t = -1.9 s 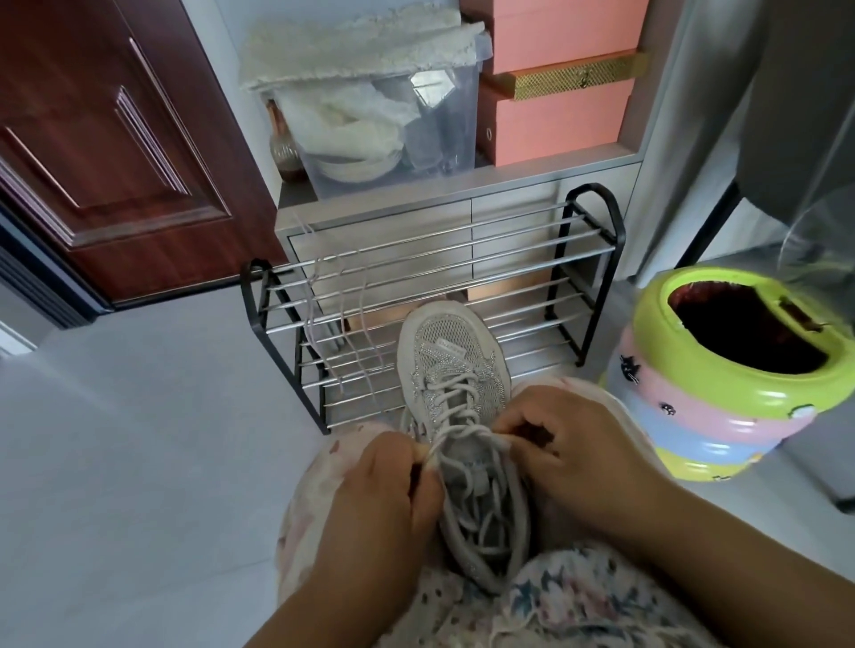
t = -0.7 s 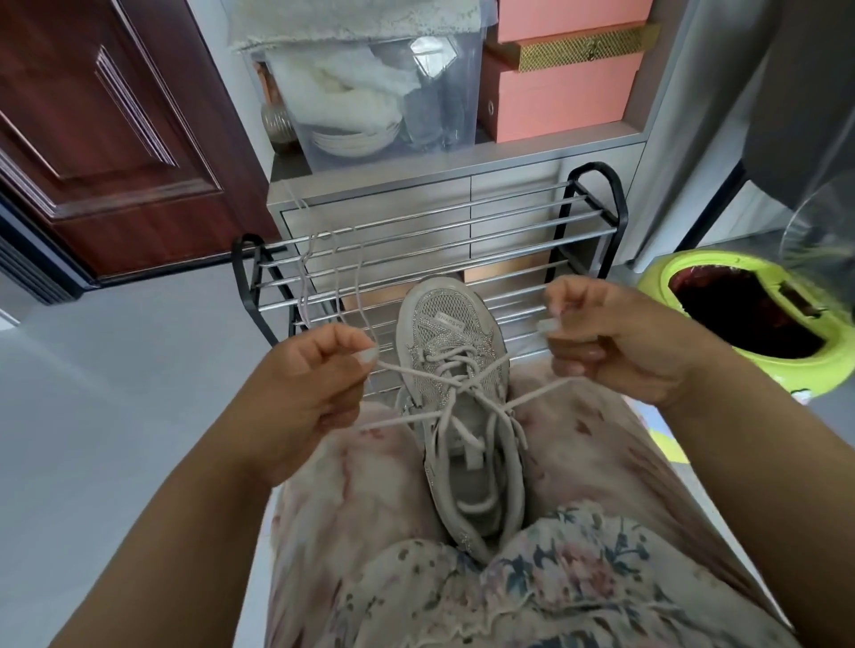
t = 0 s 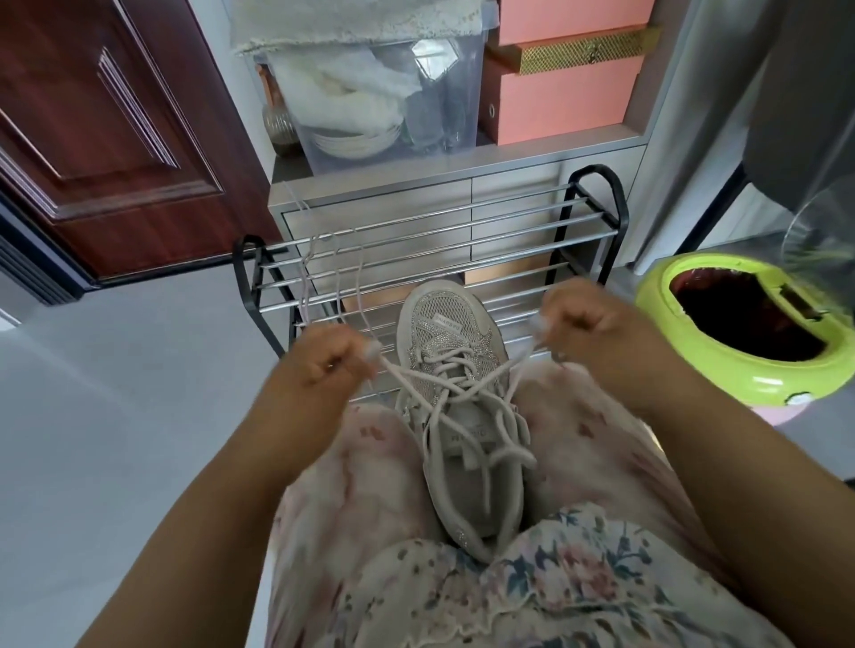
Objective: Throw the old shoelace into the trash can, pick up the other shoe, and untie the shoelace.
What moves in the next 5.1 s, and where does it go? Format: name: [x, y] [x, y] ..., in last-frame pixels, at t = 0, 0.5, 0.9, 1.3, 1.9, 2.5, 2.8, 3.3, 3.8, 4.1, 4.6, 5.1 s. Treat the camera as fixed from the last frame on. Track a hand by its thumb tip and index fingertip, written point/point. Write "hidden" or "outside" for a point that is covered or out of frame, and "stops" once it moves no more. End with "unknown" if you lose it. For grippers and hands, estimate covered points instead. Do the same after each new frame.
off-white shoelace: [461, 394] [461, 397] [461, 390] [460, 387] [455, 377] [449, 384] [448, 383] [447, 378] [452, 390] [455, 395] [456, 388] [453, 379]
left hand: [383, 339]/[377, 375] [444, 399]/[431, 424] [339, 300]/[354, 336] [446, 377]/[427, 404] [400, 357]/[407, 402] [408, 376]/[404, 419] [417, 384]/[403, 425] [411, 378]/[419, 375] [441, 375]/[433, 392] [450, 381]/[441, 400] [433, 368]/[432, 388] [382, 332]/[372, 337]
right hand: [524, 321]/[545, 346] [474, 408]/[500, 402] [571, 250]/[582, 288] [470, 395]/[497, 388] [503, 336]/[511, 369] [479, 389]/[501, 393] [477, 368]/[490, 374] [460, 392]/[489, 396] [458, 384]/[479, 385] [457, 386]/[476, 393] [468, 358]/[480, 362] [552, 313]/[559, 298]

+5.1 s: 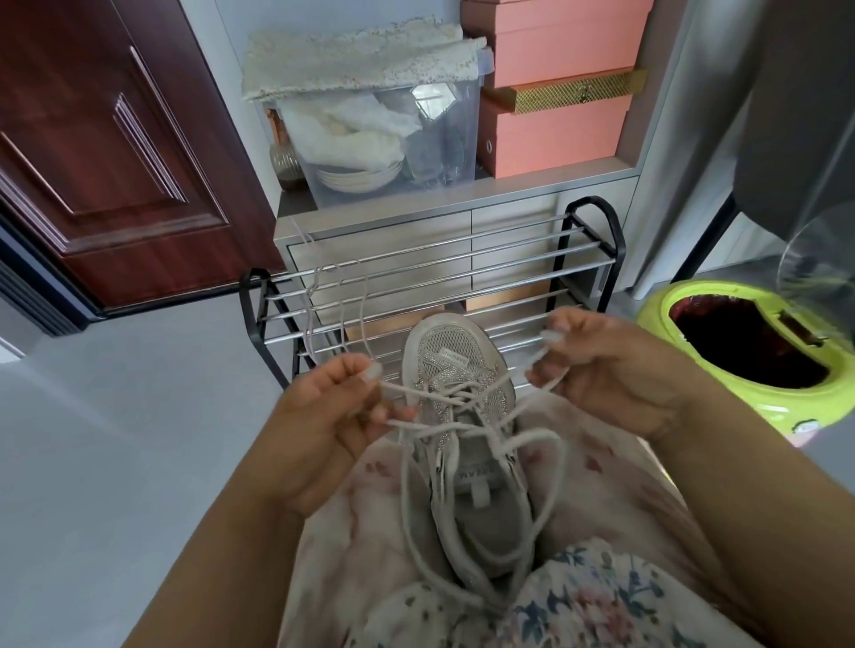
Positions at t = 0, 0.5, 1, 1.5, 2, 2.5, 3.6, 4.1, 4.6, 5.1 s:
left hand: [390, 370]/[379, 374] [451, 418]/[436, 448] [331, 354]/[343, 381] [441, 426]/[425, 446] [390, 383]/[398, 392] [406, 375]/[412, 394] [402, 353]/[443, 416] [452, 409]/[450, 407] [458, 408]/[445, 422] [407, 397]/[404, 421]
right hand: [557, 351]/[563, 334] [490, 413]/[504, 415] [558, 313]/[565, 339] [469, 419]/[505, 429] [487, 388]/[503, 388] [480, 396]/[507, 419] [493, 370]/[517, 399] [462, 406]/[471, 404] [466, 418]/[495, 414] [511, 385]/[523, 381]

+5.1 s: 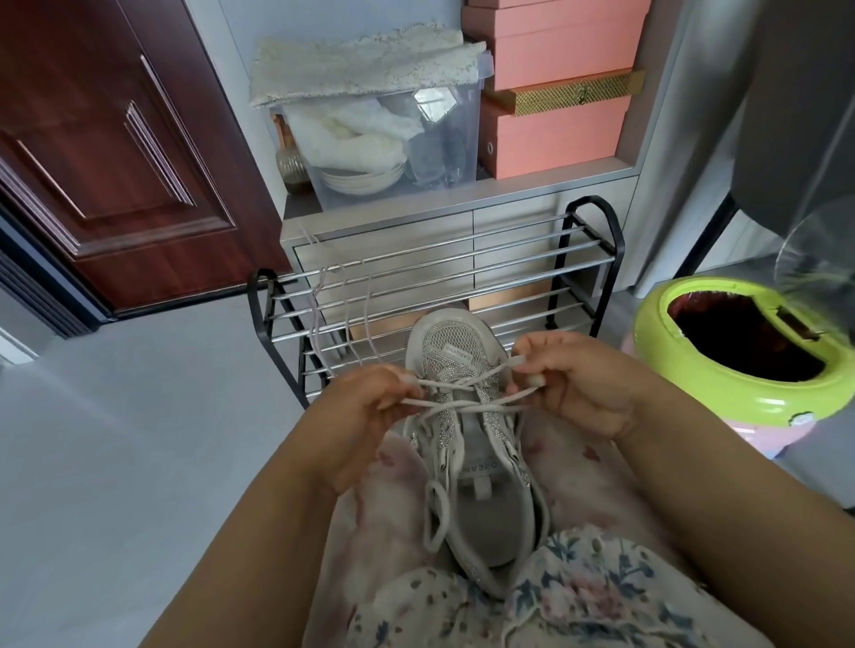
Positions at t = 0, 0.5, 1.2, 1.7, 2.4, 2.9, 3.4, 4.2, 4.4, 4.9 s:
left hand: [409, 387]/[406, 409] [354, 329]/[350, 351] [385, 361]/[385, 393] [423, 395]/[420, 413] [354, 362]/[367, 373] [402, 360]/[409, 394] [422, 368]/[416, 394] [427, 385]/[423, 426] [415, 401]/[438, 422] [429, 367]/[435, 415]
right hand: [509, 375]/[520, 371] [547, 349]/[563, 339] [511, 353]/[528, 359] [482, 390]/[496, 381] [553, 322]/[572, 331] [495, 362]/[516, 376] [479, 391]/[481, 352] [478, 377]/[502, 400] [518, 361]/[508, 388] [495, 377]/[495, 391]

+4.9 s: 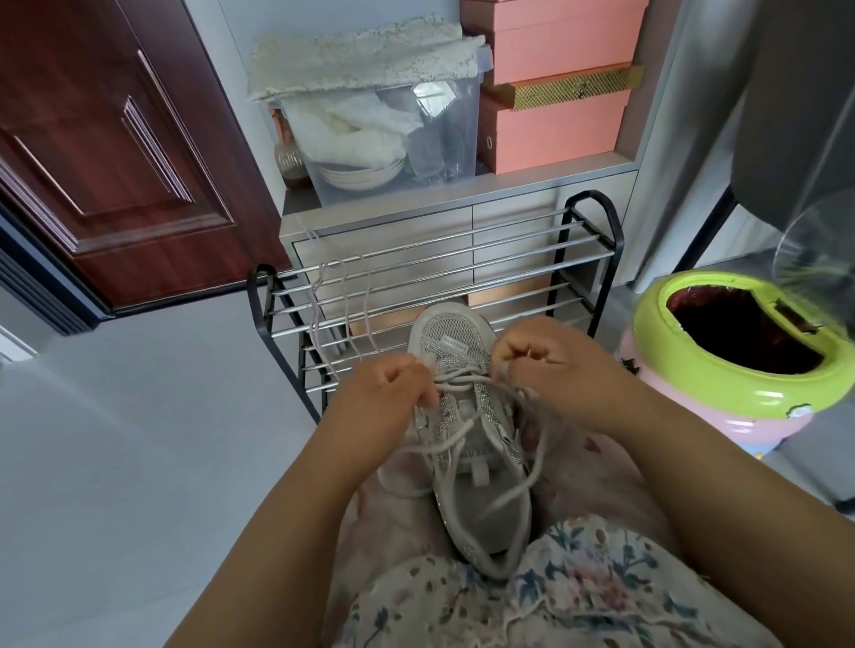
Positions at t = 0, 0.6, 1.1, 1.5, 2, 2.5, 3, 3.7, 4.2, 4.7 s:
off-white shoelace: [462, 383] [456, 383] [458, 360] [450, 351] [450, 320] [431, 313] [454, 294] [457, 290] [443, 292] [431, 253]
left hand: [429, 359]/[435, 407] [424, 336]/[436, 364] [457, 320]/[480, 325] [432, 297]/[454, 316] [425, 274]/[452, 284] [418, 229]/[443, 248] [459, 292]/[473, 320] [465, 293]/[478, 329] [443, 254]/[453, 282] [417, 184]/[434, 203]
right hand: [495, 369]/[495, 382] [455, 360]/[460, 366] [440, 250]/[448, 251] [447, 287]/[454, 314] [460, 239]/[451, 262] [419, 321]/[426, 350] [462, 221]/[449, 241] [459, 219]/[448, 240] [430, 308]/[441, 342] [417, 231]/[421, 264]

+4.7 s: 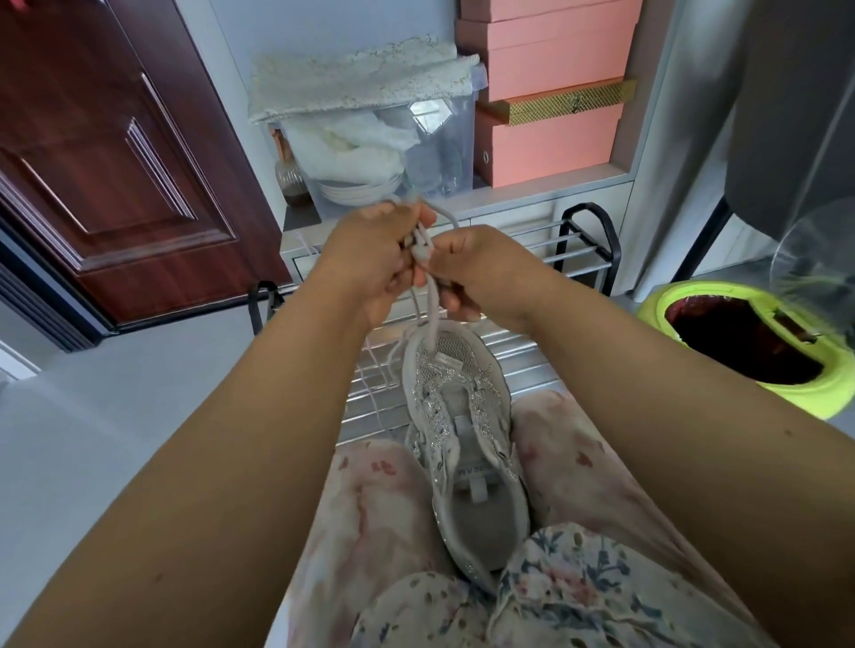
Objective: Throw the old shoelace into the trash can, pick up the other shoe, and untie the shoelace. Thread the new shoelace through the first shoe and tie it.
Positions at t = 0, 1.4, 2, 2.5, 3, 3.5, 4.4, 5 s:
off-white shoelace: [427, 274] [502, 263] [616, 310] hidden hidden hidden hidden hidden
pale pink shoelace: [370, 314] [370, 314] [370, 314] [370, 314] [370, 314] [370, 314] [370, 314] [367, 340]
left hand: [413, 207]/[430, 226] [500, 216]/[506, 255] [542, 277]/[546, 282] [533, 288]/[544, 295] [469, 368]/[462, 380] [452, 445]/[449, 444] [351, 342]/[360, 357] [383, 335]/[371, 347]
right hand: [414, 252]/[418, 286] [493, 225]/[504, 218] [653, 263]/[646, 281] [683, 265]/[697, 269] [464, 373]/[485, 377] [501, 445]/[498, 442] [452, 376]/[445, 369] [444, 298]/[455, 304]

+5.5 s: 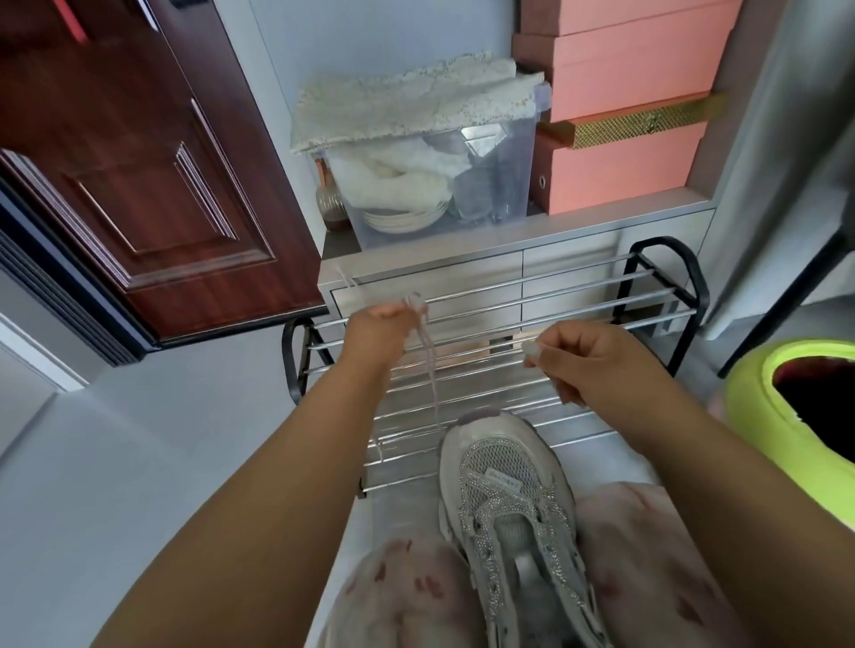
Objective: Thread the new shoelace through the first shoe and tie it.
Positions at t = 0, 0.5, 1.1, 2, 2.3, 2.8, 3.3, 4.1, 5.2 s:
gray mesh sneaker: [517, 534] [517, 534] [517, 534] [517, 534] [517, 534] [517, 534] [523, 556] [522, 547] [521, 546]
pale pink shoelace: [422, 334] [519, 307] [477, 314] [426, 290] [453, 291] [479, 402] [544, 484] [535, 492] [531, 498]
left hand: [425, 302]/[427, 306] [530, 238]/[531, 257] [404, 148]/[436, 182] [419, 116]/[444, 150] [395, 156]/[426, 177] [329, 139]/[339, 155] [533, 529]/[524, 546] [567, 568]/[552, 548] [558, 560]/[558, 552]
right hand: [522, 345]/[529, 367] [508, 315]/[525, 332] [547, 391]/[549, 427] [407, 355]/[413, 353] [463, 373]/[482, 402] [557, 350]/[549, 342] [561, 502]/[582, 485] [556, 510]/[550, 505] [544, 510]/[549, 504]

